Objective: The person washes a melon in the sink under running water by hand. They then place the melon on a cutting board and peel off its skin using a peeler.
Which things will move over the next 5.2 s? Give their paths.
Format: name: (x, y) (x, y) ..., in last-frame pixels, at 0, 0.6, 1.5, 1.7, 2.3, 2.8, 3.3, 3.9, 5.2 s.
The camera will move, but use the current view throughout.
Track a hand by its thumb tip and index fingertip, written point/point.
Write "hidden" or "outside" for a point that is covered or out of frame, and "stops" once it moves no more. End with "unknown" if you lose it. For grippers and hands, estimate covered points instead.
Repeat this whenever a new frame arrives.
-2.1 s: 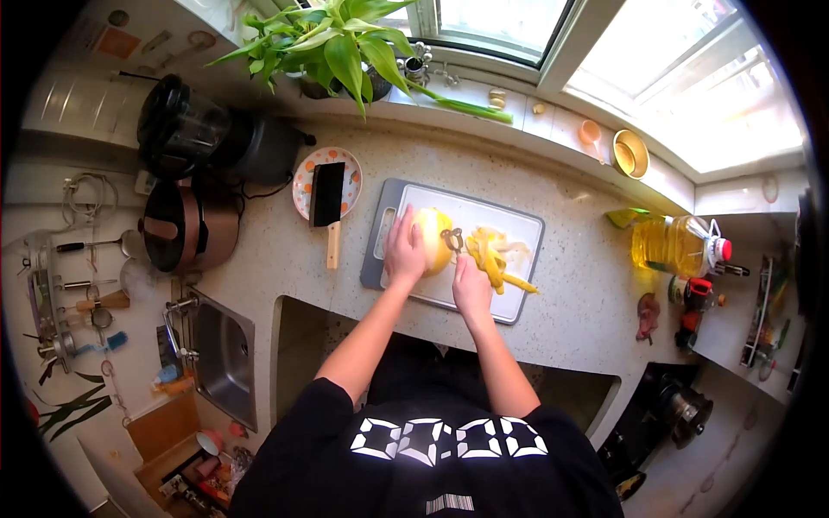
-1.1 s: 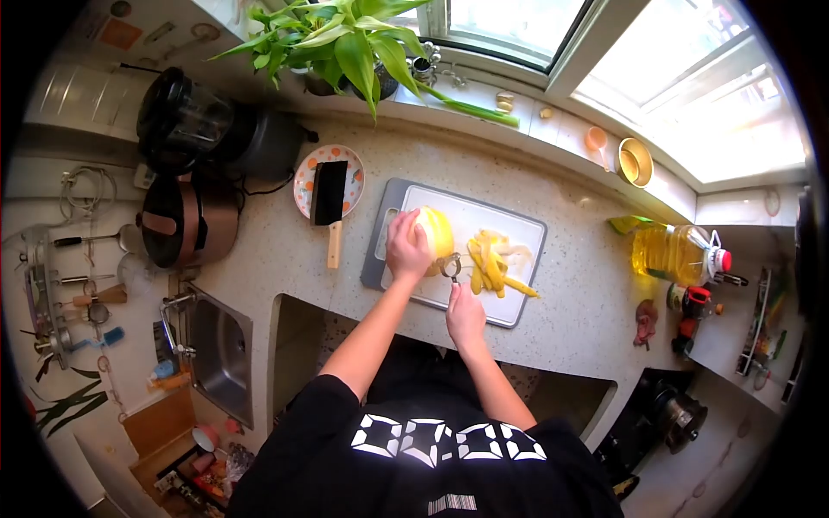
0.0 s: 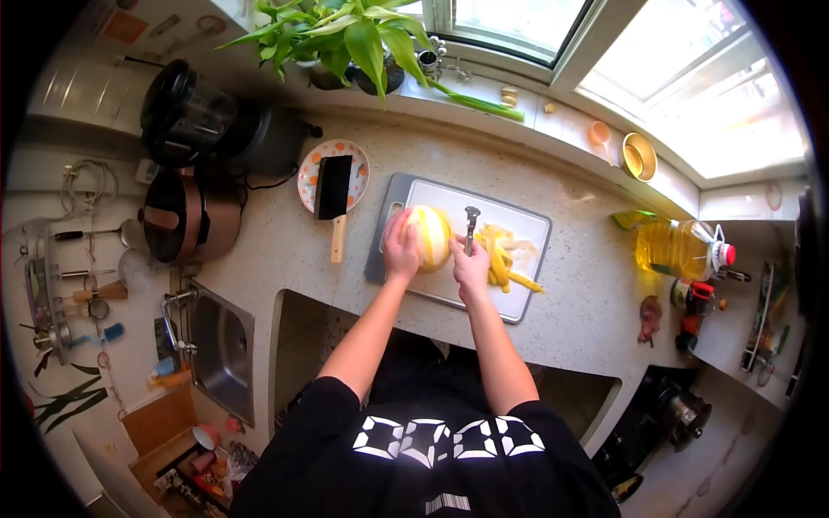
metal peeler: (471, 224) (467, 220) (457, 243) (459, 257) (480, 246) (497, 227) (445, 214) (459, 242) (490, 243)
left hand: (412, 225)/(409, 210) (422, 234)/(415, 214) (430, 234)/(422, 213) (428, 231)/(422, 211) (427, 226)/(422, 209) (427, 228)/(421, 210) (427, 231)/(425, 212) (428, 232)/(429, 214) (422, 220)/(427, 207)
right hand: (450, 240)/(453, 239) (479, 234)/(479, 237) (466, 258)/(469, 267) (464, 273)/(468, 284) (462, 265)/(474, 260) (477, 242)/(484, 241) (462, 222)/(468, 236) (466, 259)/(472, 271) (484, 253)/(476, 258)

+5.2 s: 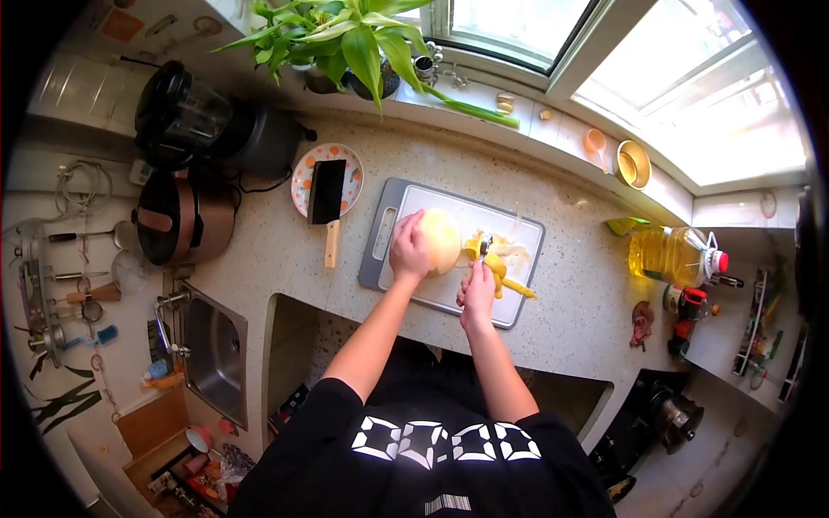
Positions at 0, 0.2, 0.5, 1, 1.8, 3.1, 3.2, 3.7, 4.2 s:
partly peeled yellow melon: (435, 241) (436, 241) (430, 241) (421, 239) stops
metal peeler: (483, 250) (475, 249) (465, 230) (441, 215) (441, 244) (468, 276) (481, 264) (446, 210) (438, 227)
left hand: (416, 226)/(421, 213) (419, 226)/(421, 213) (426, 232)/(412, 211) (423, 234)/(407, 212) (414, 230)/(401, 214) (411, 223)/(397, 211) (412, 222)/(399, 210) stops
right hand: (477, 260)/(470, 264) (466, 266)/(464, 270) (472, 246)/(468, 248) (455, 223)/(452, 240) (448, 260)/(445, 270) (479, 289)/(473, 295) (489, 281)/(480, 291) (460, 226)/(462, 236) (450, 239)/(454, 253)

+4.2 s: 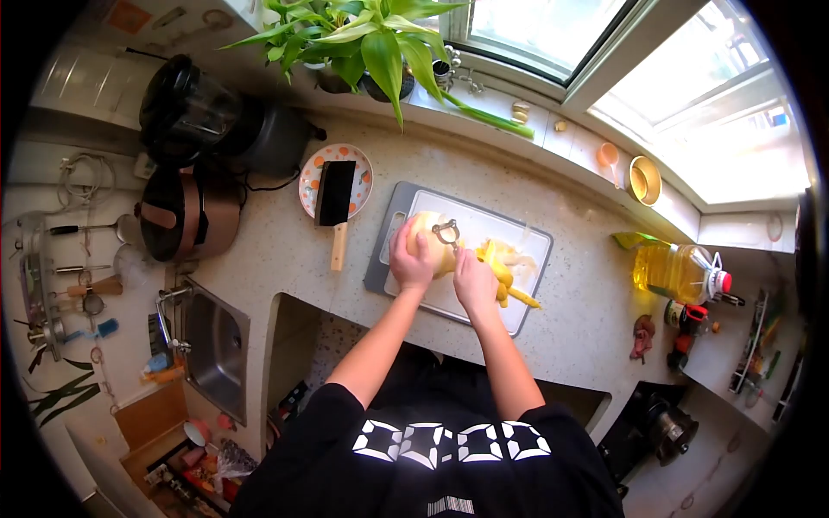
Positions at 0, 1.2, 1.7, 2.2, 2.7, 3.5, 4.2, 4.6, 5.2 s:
metal peeler: (448, 236) (464, 228) (496, 231) (464, 269) (521, 272) (458, 235) (456, 284) (457, 310) (510, 292)
left hand: (423, 234)/(414, 221) (416, 227)/(411, 215) (419, 227)/(414, 213) (418, 225)/(414, 213) (420, 235)/(416, 219) (429, 236)/(427, 217) (425, 230)/(425, 214) (417, 223)/(417, 209) (455, 240)/(426, 209)
right hand: (459, 249)/(462, 262) (445, 248)/(459, 236) (473, 243)/(476, 246) (452, 289)/(465, 282) (504, 287)/(515, 284) (467, 251)/(472, 262) (459, 299)/(462, 307) (463, 321)/(466, 326) (506, 308)/(511, 307)

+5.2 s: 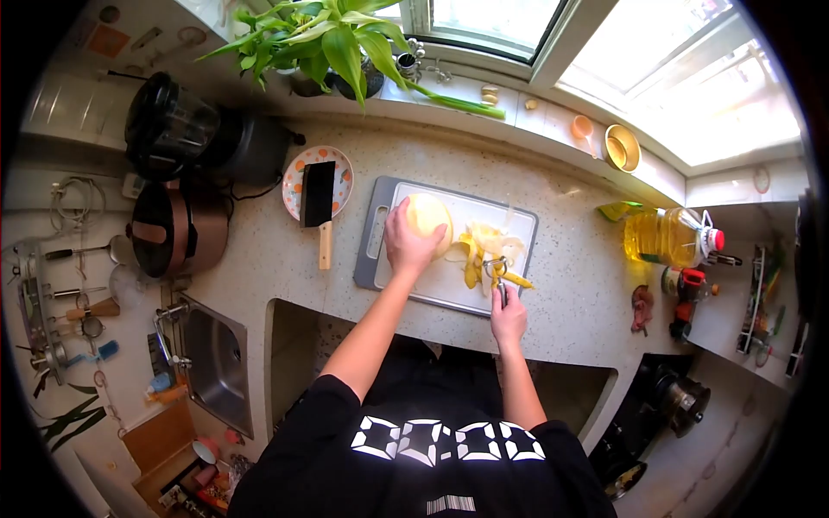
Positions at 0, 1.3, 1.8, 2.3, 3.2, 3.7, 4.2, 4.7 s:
metal peeler: (499, 273) (445, 205) (448, 215) (452, 220) (459, 245) (452, 259) (429, 293) (468, 221)
left hand: (438, 226)/(406, 198) (432, 232)/(415, 207) (430, 228)/(419, 208) (429, 226)/(420, 207) (427, 216)/(418, 203) (422, 214)/(410, 204) (416, 211)/(402, 203) (418, 224)/(407, 208)
right hand: (497, 289)/(502, 288) (462, 214)/(459, 227) (460, 226)/(460, 237) (463, 234)/(459, 245) (462, 260)/(460, 271) (451, 275)/(452, 281) (436, 300)/(439, 307) (450, 239)/(455, 233)

